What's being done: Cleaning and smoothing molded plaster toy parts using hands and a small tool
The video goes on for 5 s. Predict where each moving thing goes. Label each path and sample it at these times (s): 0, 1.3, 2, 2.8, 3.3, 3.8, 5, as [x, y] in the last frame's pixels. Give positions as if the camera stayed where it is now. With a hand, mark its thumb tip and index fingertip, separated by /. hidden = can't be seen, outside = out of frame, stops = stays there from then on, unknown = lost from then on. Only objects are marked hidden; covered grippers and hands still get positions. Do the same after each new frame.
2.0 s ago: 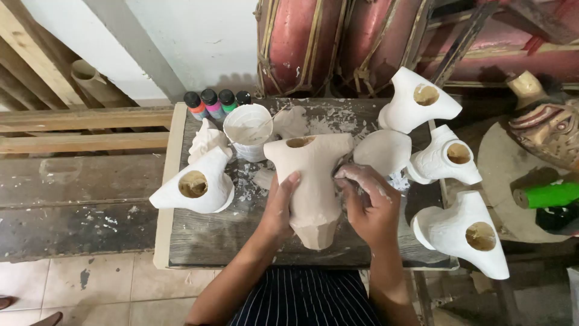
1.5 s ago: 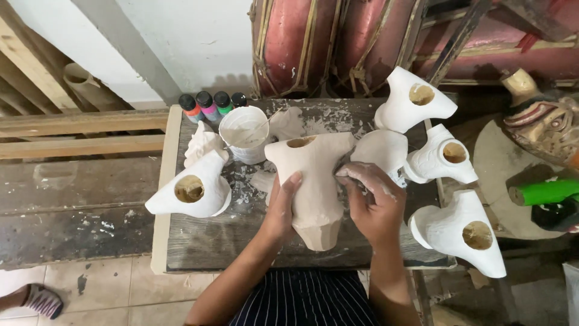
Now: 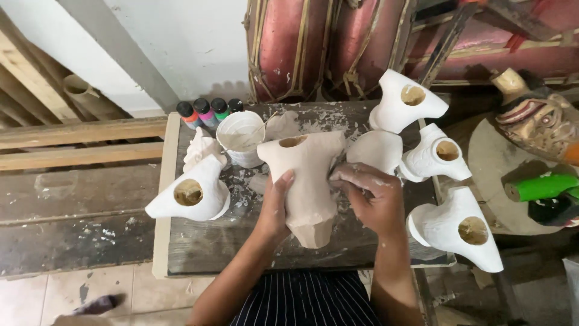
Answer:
gray sandpaper piece: [336, 168] [354, 144] [349, 151] [340, 148] [337, 160] [351, 146] [343, 154]
left hand: [295, 159]/[294, 151] [312, 167]/[297, 151] [326, 171]/[303, 151] [310, 156]/[296, 142] [295, 146]/[309, 157] [300, 149]/[317, 164] [323, 181]/[295, 154]
right hand: [336, 171]/[330, 170] [345, 158]/[346, 158] [351, 148]/[350, 149] [341, 155]/[333, 156] [333, 163]/[332, 164] [347, 156]/[345, 159] [338, 159]/[341, 158]

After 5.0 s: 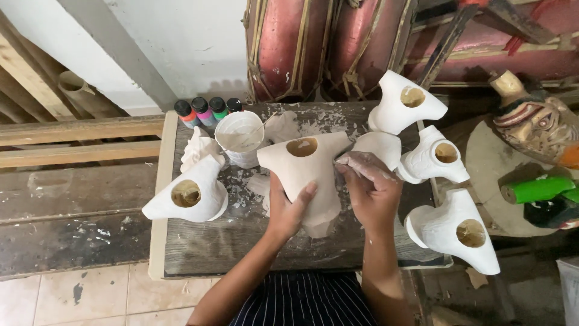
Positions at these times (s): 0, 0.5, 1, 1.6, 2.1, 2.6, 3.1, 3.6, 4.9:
beige plaster puppet torso: [308, 177] [316, 189] [311, 182] [320, 188] [331, 200] [316, 200] [306, 198] [300, 202] [305, 192]
gray sandpaper piece: [343, 156] [366, 162] [361, 148] hidden hidden [355, 169] [364, 171] [364, 177] [369, 168]
left hand: [322, 183]/[294, 155] [305, 164]/[301, 153] [328, 201]/[299, 157] [342, 222]/[309, 173] [337, 235]/[314, 185] [330, 199]/[316, 170] [304, 180]/[298, 157] [276, 160]/[306, 172] [310, 191]/[290, 165]
right hand: [337, 160]/[340, 160] [376, 152]/[383, 152] [350, 169]/[355, 167] [370, 160]/[343, 157] [357, 155]/[337, 170] [371, 171]/[345, 167] [378, 155]/[350, 153] [377, 163]/[366, 158] [370, 164]/[373, 152]

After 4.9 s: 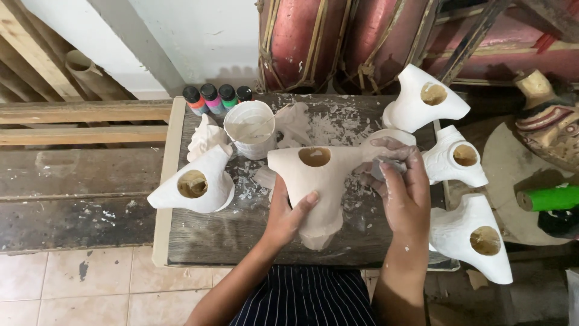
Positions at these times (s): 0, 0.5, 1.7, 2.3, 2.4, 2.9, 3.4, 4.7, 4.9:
beige plaster puppet torso: [316, 188] [316, 186] [316, 182] [342, 187] [341, 188] [342, 189] [339, 169] [347, 168] [346, 166]
gray sandpaper piece: [385, 168] [375, 165] [359, 165] [378, 176] [367, 169] [364, 179] [335, 189] [341, 183] [342, 181]
left hand: [323, 189]/[301, 159] [331, 189]/[305, 161] [343, 204]/[306, 185] [357, 222]/[320, 165] [351, 222]/[324, 165] [358, 228]/[328, 169] [340, 204]/[321, 157] [341, 199]/[325, 158] [345, 197]/[329, 156]
right hand: [386, 163]/[390, 151] [382, 159]/[385, 161] [364, 178]/[357, 170] [383, 187]/[379, 184] [372, 188]/[360, 184] [365, 194]/[349, 186] [356, 212]/[331, 199] [338, 203]/[332, 198] [346, 200]/[340, 195]

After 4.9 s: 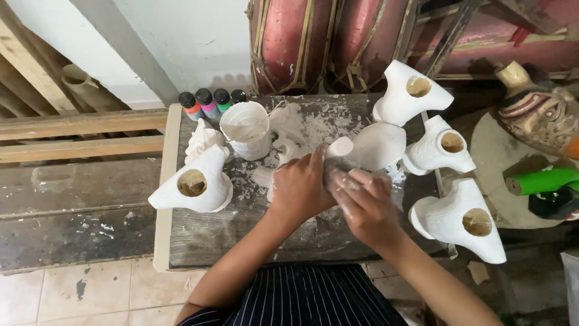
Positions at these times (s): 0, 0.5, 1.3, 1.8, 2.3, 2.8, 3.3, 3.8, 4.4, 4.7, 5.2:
beige plaster puppet torso: [339, 158] [341, 158] [337, 154] [331, 171] [319, 181] [281, 149] [312, 146] [303, 167] [336, 162] [360, 120] [343, 81]
gray sandpaper piece: [336, 170] [341, 165] [332, 170] [393, 152] [389, 172] [379, 179] stops
left hand: [340, 188]/[322, 149] [348, 193]/[324, 144] [329, 181]/[319, 141] [349, 188]/[323, 158] [290, 151]/[302, 148] [283, 163]/[260, 131] [316, 148]/[297, 121] [299, 149]/[284, 119] [344, 184]/[342, 125] [318, 151]/[304, 103] [273, 169]/[281, 159]
right hand: [340, 189]/[334, 185] [345, 176]/[337, 172] [333, 186]/[323, 183] [398, 157]/[397, 153] [393, 181]/[394, 173] [366, 191]/[362, 178] [298, 217]/[329, 145] [300, 233]/[296, 180] [323, 219]/[325, 164] [334, 158]/[366, 112] [309, 90]/[366, 75]

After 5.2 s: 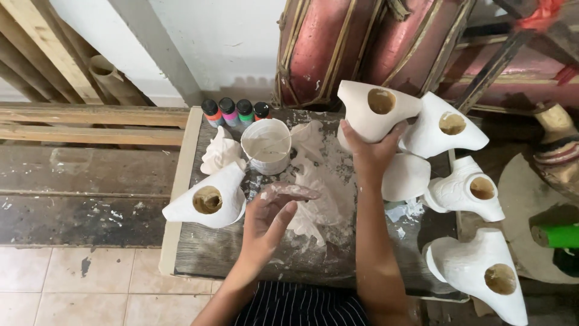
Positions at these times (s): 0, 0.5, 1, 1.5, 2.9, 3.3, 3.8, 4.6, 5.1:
beige plaster puppet torso: [375, 114] [372, 118] [371, 122] [368, 123] stops
left hand: [293, 204]/[302, 192] [298, 212]/[306, 206] [300, 210]/[310, 208] [304, 208]/[315, 205] [388, 272]/[375, 203] [378, 273]/[369, 202] [373, 279]/[359, 207] [272, 225]/[280, 232] [268, 224]/[276, 216]
right hand: [336, 116]/[398, 106] [346, 121]/[408, 116] [346, 127]/[403, 120] [333, 121]/[399, 119] [375, 191]/[344, 195] [353, 213]/[337, 216] [367, 202]/[343, 214] [290, 158]/[278, 147] [285, 150]/[282, 144]

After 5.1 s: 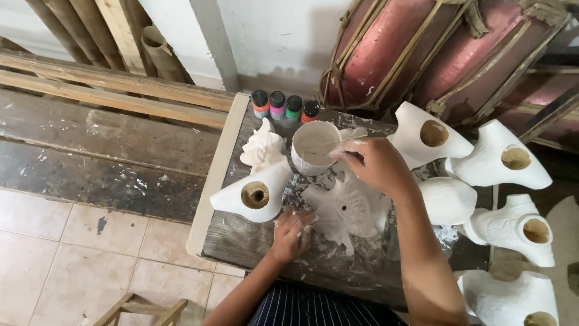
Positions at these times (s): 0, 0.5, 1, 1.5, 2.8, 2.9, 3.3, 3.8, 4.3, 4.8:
thin plaster-coated stick tool: [329, 156] [319, 149] [339, 131] [338, 149] [396, 208] [389, 209] [394, 206] [388, 205] [386, 199] [387, 195]
right hand: [339, 156]/[336, 149] [319, 146]/[320, 142] [309, 146]/[311, 143] [366, 140]/[359, 140] [443, 214]/[429, 214] [428, 210]/[412, 213] [439, 213]/[425, 213] [428, 208]/[415, 207] [424, 201]/[409, 202] [427, 200]/[413, 201]

